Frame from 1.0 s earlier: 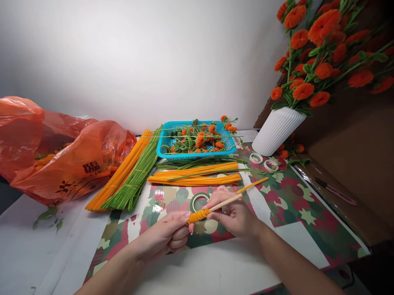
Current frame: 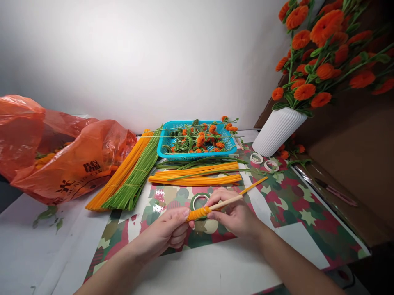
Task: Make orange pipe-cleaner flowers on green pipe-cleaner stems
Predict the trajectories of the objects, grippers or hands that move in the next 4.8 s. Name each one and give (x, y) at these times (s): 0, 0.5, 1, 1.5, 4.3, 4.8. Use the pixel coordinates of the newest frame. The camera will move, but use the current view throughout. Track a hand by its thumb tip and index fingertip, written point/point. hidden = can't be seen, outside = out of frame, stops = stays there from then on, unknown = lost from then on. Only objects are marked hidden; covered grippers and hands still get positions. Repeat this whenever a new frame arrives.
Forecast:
orange pipe cleaner: (200, 213) (200, 211) (198, 220) (198, 217) (241, 181) (191, 194)
wooden stick: (214, 207) (213, 206) (212, 219) (209, 217) hidden (198, 191)
left hand: (190, 208)/(191, 228) (190, 208)/(190, 227) (187, 217)/(180, 236) (187, 216)/(180, 232) unknown
right hand: (205, 212)/(206, 211) (205, 210)/(205, 209) (211, 214)/(213, 217) (208, 211)/(210, 214) (203, 213)/(208, 216) (216, 193)/(210, 193)

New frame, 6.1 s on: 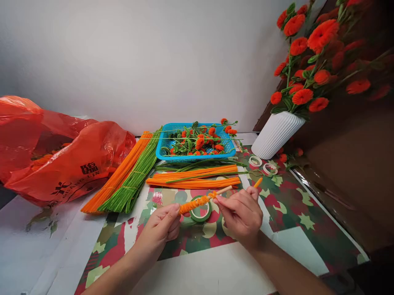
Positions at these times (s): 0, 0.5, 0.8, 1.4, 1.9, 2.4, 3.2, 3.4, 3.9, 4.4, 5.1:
orange pipe cleaner: (197, 203) (196, 212) (193, 216) (195, 207) (197, 199) (201, 200) (198, 210) (198, 214) (193, 199) (193, 218) (190, 198)
wooden stick: (205, 199) (204, 210) (202, 215) (203, 204) (202, 196) (206, 198) (211, 206) (213, 210) (202, 196) (204, 217) (199, 194)
left hand: (181, 204)/(176, 224) (176, 211)/(159, 229) (171, 215)/(156, 232) (177, 210)/(169, 226) (178, 202)/(172, 222) (179, 204)/(171, 224) (188, 211)/(182, 234) (182, 212)/(181, 235) (177, 205)/(178, 217) (177, 217)/(165, 236) (174, 199)/(169, 218)
right hand: (219, 199)/(217, 203) (216, 209)/(217, 211) (213, 209)/(214, 213) (213, 196)/(213, 200) (218, 193)/(213, 192) (223, 191)/(227, 196) (206, 212)/(206, 210) (208, 218)/(211, 224) (210, 201)/(209, 206) (208, 208)/(213, 213) (209, 201)/(205, 202)

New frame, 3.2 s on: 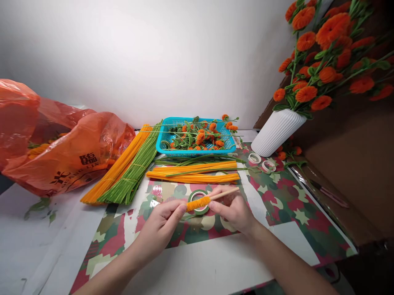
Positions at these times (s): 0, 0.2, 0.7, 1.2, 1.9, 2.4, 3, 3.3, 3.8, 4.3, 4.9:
orange pipe cleaner: (198, 203) (197, 207) (193, 192) (193, 210) (190, 191) (194, 210) (198, 195) (201, 198) (201, 216) (197, 194) (198, 209)
wooden stick: (211, 199) (212, 203) (202, 189) (204, 210) (199, 188) (203, 209) (205, 192) (207, 194) (206, 217) (202, 192) (202, 209)
left hand: (188, 204)/(181, 226) (182, 205)/(180, 226) (177, 197)/(177, 209) (177, 209)/(165, 227) (174, 192)/(168, 210) (177, 209)/(170, 224) (184, 199)/(175, 219) (187, 200)/(186, 217) (185, 214)/(170, 234) (182, 199)/(176, 215) (177, 206)/(166, 224)
right hand: (206, 205)/(206, 203) (207, 210)/(210, 216) (210, 195)/(208, 199) (208, 201)/(212, 206) (209, 195)/(205, 196) (210, 201)/(214, 205) (218, 185)/(217, 191) (217, 192)/(218, 194) (219, 208)/(218, 212) (220, 188)/(208, 185) (214, 201)/(220, 191)

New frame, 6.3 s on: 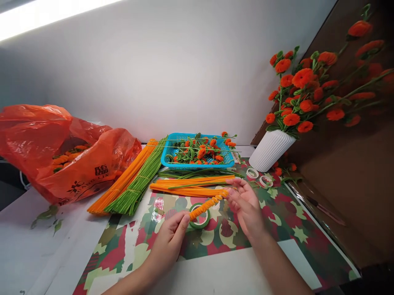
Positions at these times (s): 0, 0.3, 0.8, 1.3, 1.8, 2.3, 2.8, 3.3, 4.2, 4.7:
orange pipe cleaner: (207, 205) (198, 197) (203, 202) (204, 205) (202, 204) (199, 204) (198, 205) (198, 209) (194, 224) (193, 223)
wooden stick: (207, 205) (198, 197) (203, 202) (204, 205) (202, 204) (199, 204) (198, 205) (198, 209) (194, 224) (193, 223)
left hand: (192, 213)/(191, 229) (179, 212)/(184, 218) (184, 219)/(187, 216) (186, 222)/(188, 219) (179, 218)/(182, 221) (181, 210)/(178, 226) (179, 206)/(172, 224) (177, 209)/(172, 223) (189, 217)/(184, 241) (179, 216)/(179, 227)
right hand: (229, 187)/(233, 181) (235, 185)/(236, 182) (223, 191)/(221, 194) (220, 190)/(218, 195) (220, 195)/(221, 195) (221, 197)/(220, 196) (221, 202)/(220, 198) (219, 210)/(218, 205) (210, 226)/(206, 237) (209, 230)/(210, 236)

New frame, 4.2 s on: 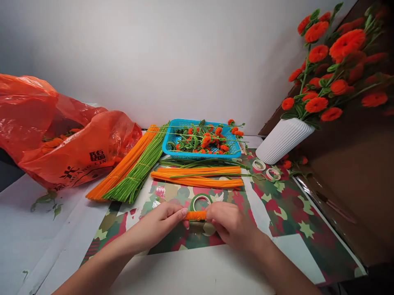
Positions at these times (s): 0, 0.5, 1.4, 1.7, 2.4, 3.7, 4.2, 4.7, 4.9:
orange pipe cleaner: (196, 216) (196, 214) (190, 208) (192, 209) (191, 214) (191, 219) (190, 215) (190, 213) (190, 212)
wooden stick: (196, 216) (196, 214) (190, 208) (192, 209) (192, 218) hidden hidden hidden hidden
left hand: (191, 209)/(186, 231) (182, 207)/(181, 218) (181, 194)/(183, 197) (187, 197)/(183, 209) (184, 195)/(183, 203) (191, 212)/(189, 206) (196, 218)/(194, 214) (195, 217)/(195, 218) (195, 216)/(197, 216)
right hand: (214, 218)/(209, 229) (213, 222)/(214, 228) (198, 219)/(211, 223) (195, 221)/(204, 221) (196, 230)/(200, 220) (198, 224)/(192, 247) (197, 219)/(196, 240) stops

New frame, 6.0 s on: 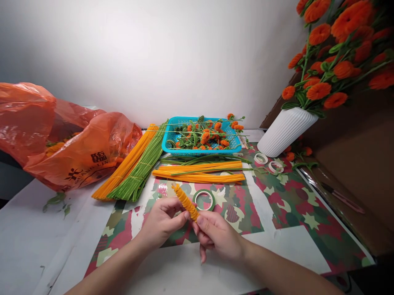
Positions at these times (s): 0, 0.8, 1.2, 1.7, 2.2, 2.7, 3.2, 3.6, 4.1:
orange pipe cleaner: (190, 208) (191, 204) (189, 207) (187, 208) (196, 222) (196, 212) (192, 208) (196, 216) (190, 211)
left hand: (194, 212)/(194, 218) (196, 208)/(195, 211) (195, 210)/(195, 212) (174, 185)/(178, 180) (183, 194)/(187, 195) (195, 211)/(198, 201) (197, 209)/(191, 210) (199, 219)/(201, 211) (196, 213)/(189, 223)
right hand: (197, 216)/(196, 234) (192, 217)/(194, 227) (191, 220)/(190, 226) (194, 218)/(192, 232) (198, 216)/(190, 233) (199, 211)/(194, 227) (196, 213)/(199, 230) (199, 211)/(195, 231) (197, 216)/(193, 234)

